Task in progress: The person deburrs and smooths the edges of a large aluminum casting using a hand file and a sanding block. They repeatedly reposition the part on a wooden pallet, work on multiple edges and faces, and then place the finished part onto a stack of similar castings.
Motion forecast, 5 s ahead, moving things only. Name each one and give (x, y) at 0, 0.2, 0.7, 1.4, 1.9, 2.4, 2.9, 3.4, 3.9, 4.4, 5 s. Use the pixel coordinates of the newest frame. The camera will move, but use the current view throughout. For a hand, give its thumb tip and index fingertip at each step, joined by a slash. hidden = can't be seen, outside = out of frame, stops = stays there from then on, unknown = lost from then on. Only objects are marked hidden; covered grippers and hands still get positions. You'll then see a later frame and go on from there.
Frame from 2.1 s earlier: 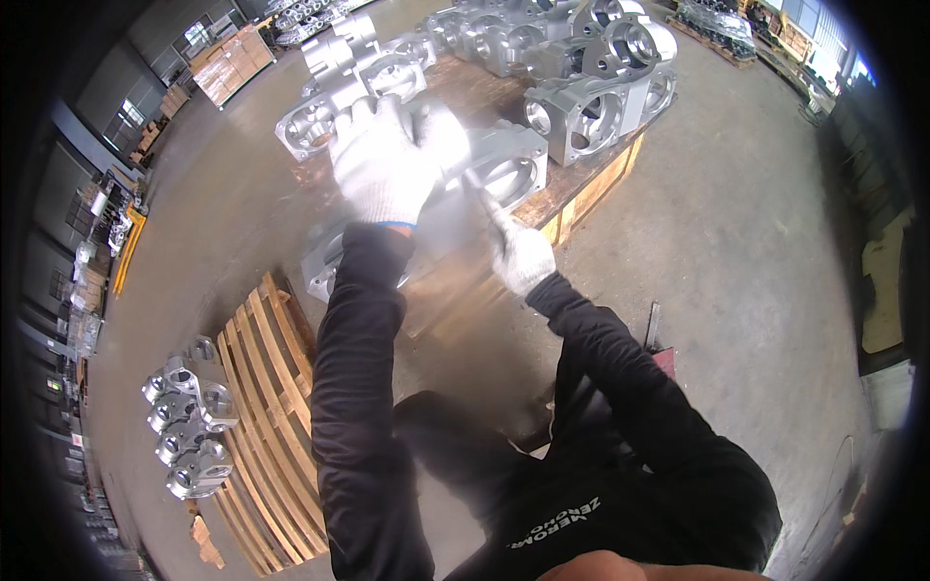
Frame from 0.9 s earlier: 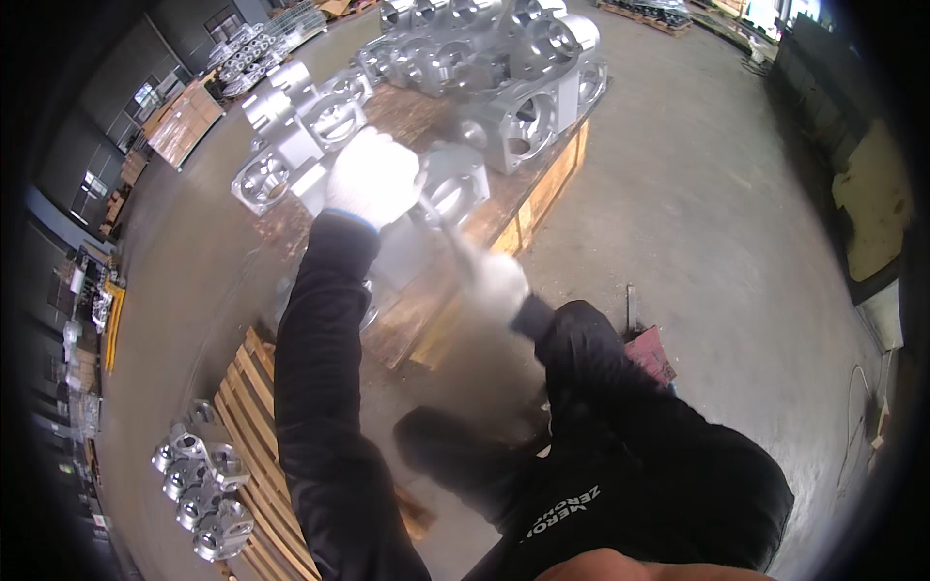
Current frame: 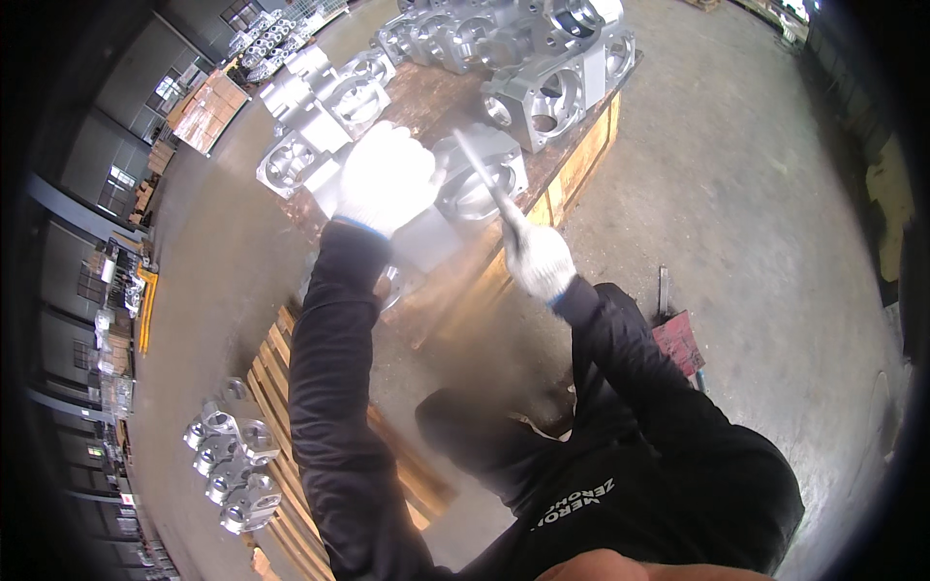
metal hand file: (487, 180) (489, 161) (493, 149) (516, 151) (530, 176) (539, 166) (538, 190) (522, 159) (527, 159) (505, 143) (502, 136)
left hand: (442, 159)/(408, 176) (438, 161)/(406, 178) (437, 157)/(400, 174) (439, 163)/(408, 175) (443, 174)/(415, 187) (422, 200)/(408, 196) (311, 159)/(306, 158) (319, 168)/(324, 165) stops
right hand: (501, 223)/(495, 174) (502, 210)/(499, 169) (507, 200)/(508, 165) (531, 203)/(528, 164) (541, 207)/(535, 165) (556, 205)/(547, 176) (577, 218)/(559, 194) (564, 194)/(540, 168) (559, 181)/(541, 169) (550, 180)/(530, 155) (535, 168)/(519, 143)

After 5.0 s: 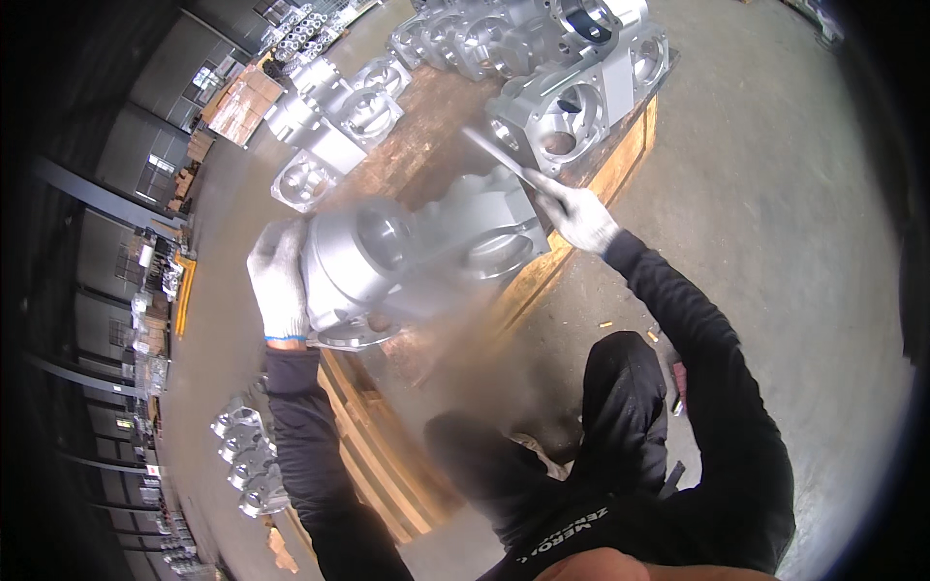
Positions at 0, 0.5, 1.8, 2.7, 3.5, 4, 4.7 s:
large aluminum casting: (414, 259) (412, 274) (380, 350) (379, 359) (405, 267) (397, 263) (406, 260)
metal hand file: (509, 163) (514, 163) (469, 217) (424, 240) (430, 310) (416, 277) (426, 286)
left hand: (295, 227)/(304, 218) (317, 263)/(316, 250) (399, 390)/(383, 375) (390, 394)/(375, 376) (300, 206)/(302, 193) (297, 209)/(303, 205) (293, 214)/(305, 212)
right hand: (545, 200)/(528, 170) (550, 178)/(532, 167) (496, 235)/(472, 214) (453, 258)/(429, 249) (422, 341)/(441, 294) (413, 296)/(402, 275) (429, 282)/(410, 276)

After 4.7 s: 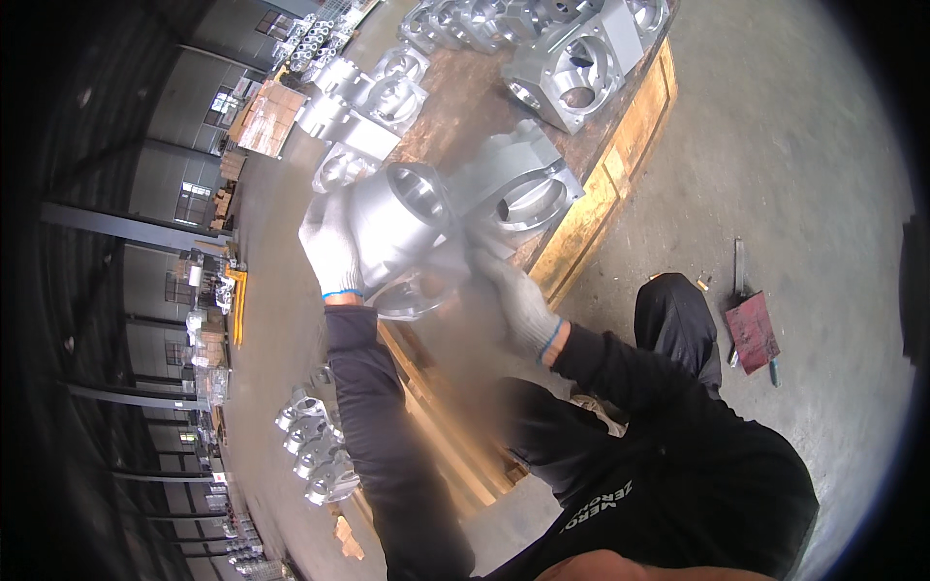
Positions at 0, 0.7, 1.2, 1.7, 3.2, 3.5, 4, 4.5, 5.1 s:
large aluminum casting: (448, 221) (441, 228) (435, 229) (434, 233) (430, 239) (430, 235) (435, 241) (433, 238) (450, 227)
metal hand file: (468, 240) (443, 185) (432, 178) (378, 172) (390, 188) (413, 170) (424, 186) (412, 191) (395, 180)
left hand: (336, 192)/(347, 190) (340, 193)/(349, 189) (349, 187)/(356, 183) (349, 185)/(352, 180) (348, 183)/(323, 166) (370, 203)/(360, 177) (369, 200)/(318, 172) (365, 205)/(310, 176) (384, 197)/(370, 161)
right hand: (471, 235)/(452, 232) (465, 191)/(452, 186) (459, 200)/(421, 167) (455, 202)/(412, 172) (449, 266)/(428, 225) (468, 251)/(451, 206) (482, 234)/(456, 197) (490, 251)/(459, 212) (416, 253)/(416, 202)

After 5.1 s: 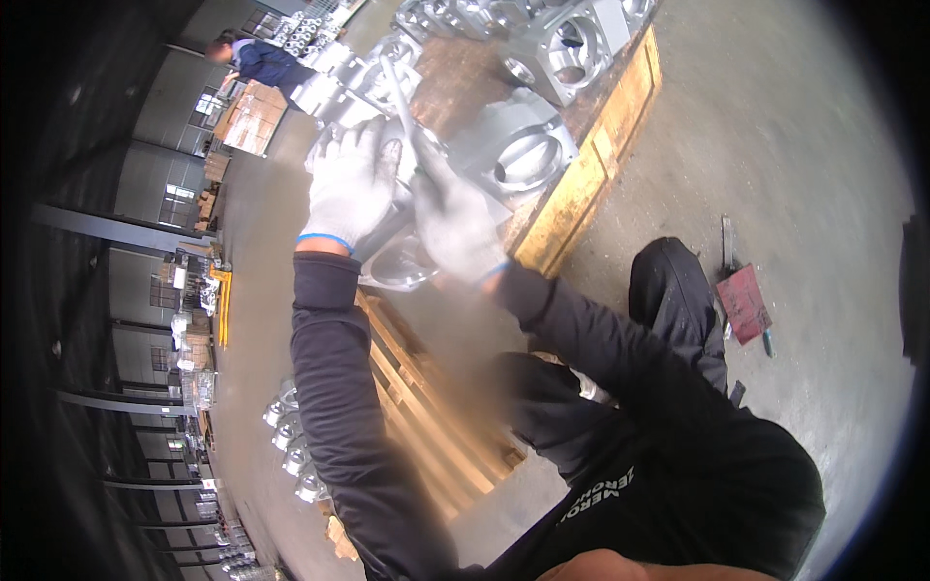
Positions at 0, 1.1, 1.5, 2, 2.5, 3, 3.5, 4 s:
large aluminum casting: (453, 182) (462, 179) (447, 181) (438, 180) (435, 182) (432, 184) (433, 190) (458, 225)
metal hand file: (407, 123) (452, 194) (447, 163) (442, 123) (402, 117) (420, 144) (486, 178) (417, 202)
left hand: (390, 150)/(376, 118) (444, 105)/(413, 109) (407, 87)/(397, 86) (347, 152)/(337, 133) (333, 154)/(316, 144) (347, 145)/(326, 127) (350, 187)/(362, 177) (497, 292)/(467, 284)
right hand: (425, 194)/(426, 146) (451, 243)/(453, 206) (466, 180)/(465, 187) (464, 129)/(444, 125) (463, 147)/(422, 119) (470, 218)/(453, 175) (497, 200)/(495, 174) (448, 159)/(433, 152)

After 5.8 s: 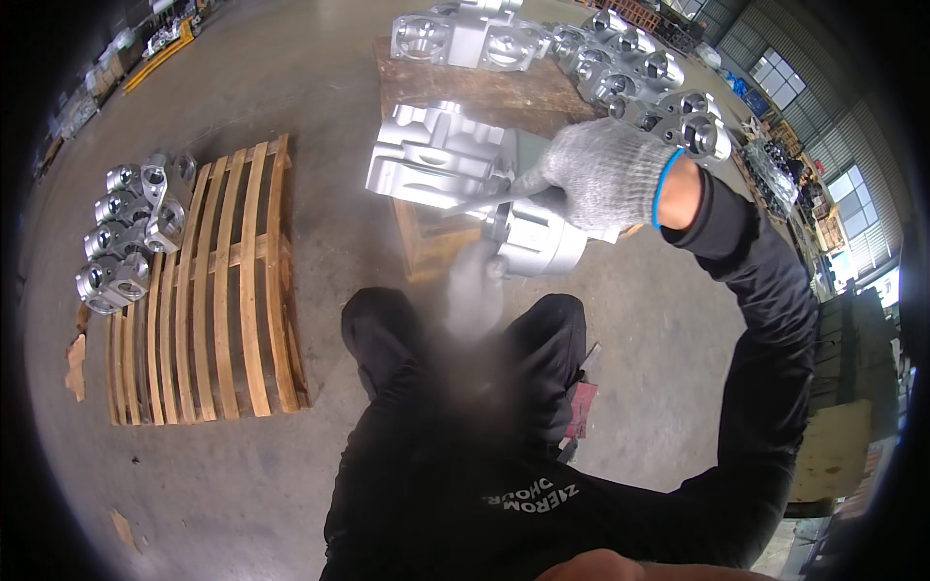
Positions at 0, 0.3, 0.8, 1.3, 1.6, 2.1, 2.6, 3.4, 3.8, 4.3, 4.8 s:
large aluminum casting: (501, 186) (501, 181) (499, 177) (503, 168) (509, 162) (509, 161) (515, 145) (516, 141) (513, 138) (507, 147) (509, 151)
metal hand file: (497, 200) (538, 193) (518, 191) (528, 161) (528, 138) (508, 127) (532, 99) (532, 72) (524, 63) (506, 64) (538, 85)
left hand: (495, 267)/(489, 237) (499, 260)/(491, 231) (505, 251)/(496, 217) (508, 220)/(501, 196) (509, 192)/(499, 176) (508, 182)/(493, 162) (517, 128)/(524, 138) (521, 91)/(524, 102) (524, 88)/(521, 90) (411, 112)/(370, 91) (398, 157)/(382, 129)
right hand: (567, 184)/(539, 179) (573, 181)/(551, 174) (595, 171)/(571, 155) (587, 162)/(568, 147) (589, 161)/(577, 147) (588, 155)/(560, 132) (583, 113)/(561, 104) (592, 104)/(567, 80) (582, 82)/(586, 85) (564, 73)/(554, 73) (594, 110)/(578, 97)

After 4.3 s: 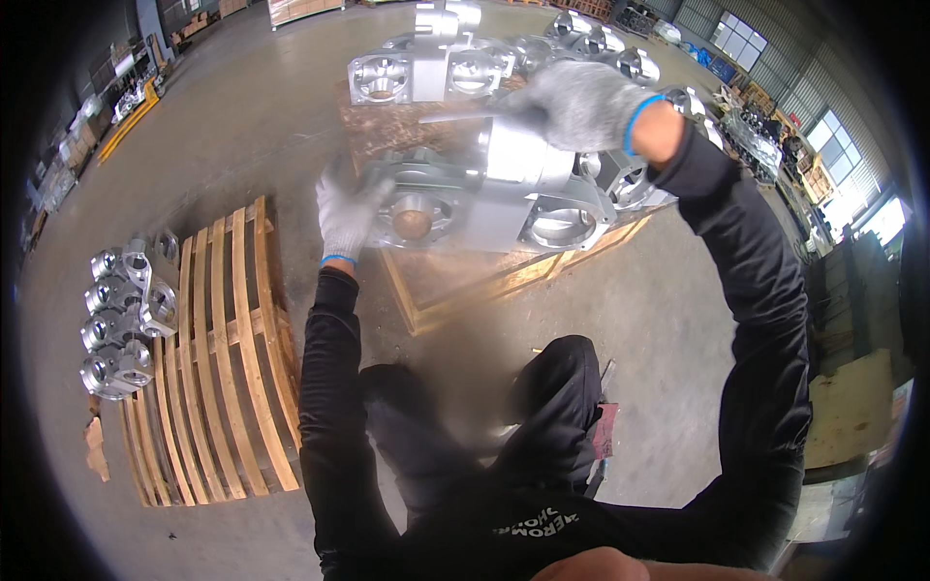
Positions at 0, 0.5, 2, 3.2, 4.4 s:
metal hand file: (477, 115) (517, 131) (523, 156) (524, 113) (531, 164)
left hand: (381, 176)/(333, 158) (377, 222)/(355, 192) (533, 116)/(519, 105) (390, 227)/(402, 192) (391, 229)/(406, 183)
right hand: (545, 116)/(533, 114) (583, 151)/(563, 137) (590, 174)/(560, 157) (583, 124)/(549, 109) (586, 173)/(601, 171)

